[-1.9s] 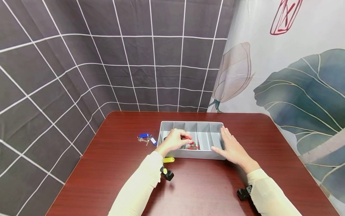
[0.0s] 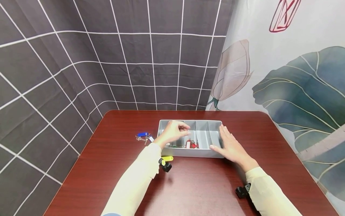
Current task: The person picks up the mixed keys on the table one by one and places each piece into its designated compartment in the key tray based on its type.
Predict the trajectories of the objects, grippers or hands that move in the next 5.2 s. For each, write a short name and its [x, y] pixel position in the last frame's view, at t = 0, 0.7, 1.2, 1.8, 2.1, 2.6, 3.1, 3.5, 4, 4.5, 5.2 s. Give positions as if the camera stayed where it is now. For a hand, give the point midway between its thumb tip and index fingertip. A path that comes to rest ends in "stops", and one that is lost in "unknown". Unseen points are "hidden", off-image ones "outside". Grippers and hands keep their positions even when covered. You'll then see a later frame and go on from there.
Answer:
left hand: [192, 131] [171, 125] [153, 127] [141, 130] [140, 132] [141, 134] [143, 135] [144, 135] [144, 136] stops

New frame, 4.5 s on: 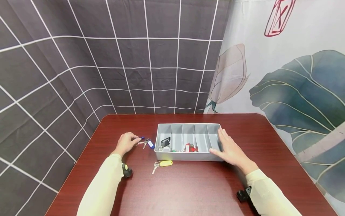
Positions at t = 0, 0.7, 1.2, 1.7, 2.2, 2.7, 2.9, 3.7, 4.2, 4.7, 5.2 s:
key with blue tag: [141, 139] [140, 138] [139, 138] [140, 137] [140, 136] [142, 132] [143, 131] [161, 126] [177, 126] [191, 127] [203, 127]
left hand: [141, 140] [140, 139] [140, 139] [140, 138] [140, 137] [142, 133] [144, 131] [161, 127] [177, 127] [192, 128] [204, 128]

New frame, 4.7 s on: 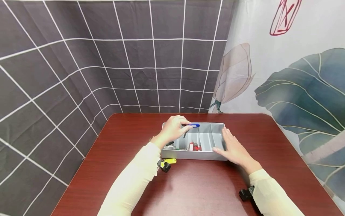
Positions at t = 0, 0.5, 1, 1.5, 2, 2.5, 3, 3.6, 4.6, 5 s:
key with blue tag: [194, 126] [207, 126] [213, 129] [210, 132] [207, 137] [208, 137] [207, 138] [205, 144] stops
left hand: [195, 126] [208, 127] [215, 129] [212, 133] [209, 138] [210, 138] [210, 138] [209, 137] [195, 131] [182, 128]

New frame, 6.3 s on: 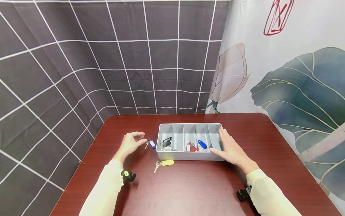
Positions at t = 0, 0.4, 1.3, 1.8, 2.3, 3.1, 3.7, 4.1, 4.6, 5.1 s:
left hand: [147, 138] [149, 140] [153, 141] [155, 143] [151, 146] [150, 145] [151, 144] [150, 142] [151, 141] [153, 137]

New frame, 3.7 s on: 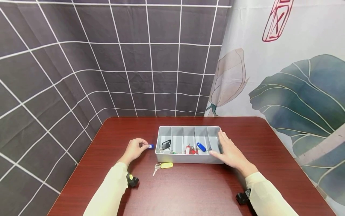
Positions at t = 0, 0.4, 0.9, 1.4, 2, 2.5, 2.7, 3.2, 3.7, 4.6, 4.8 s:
key with blue tag and white label: [150, 146] [150, 144] [150, 142] [152, 139] [164, 133] [177, 129] [181, 129] [188, 129] [197, 130] [209, 132] [209, 134]
left hand: [150, 146] [150, 144] [150, 143] [153, 139] [163, 133] [176, 130] [180, 130] [187, 130] [196, 130] [207, 133] [208, 135]

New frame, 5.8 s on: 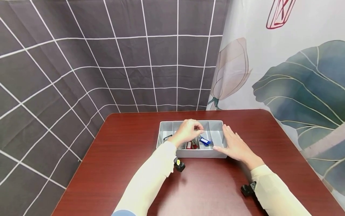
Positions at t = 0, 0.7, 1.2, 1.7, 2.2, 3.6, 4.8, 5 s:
gray compartment key tray: [191, 139] [191, 139] [190, 138] [189, 138] [186, 137] [179, 137] stops
left hand: [205, 131] [182, 130] [165, 136] [156, 142] [155, 148] [163, 161] [169, 165] [168, 166]

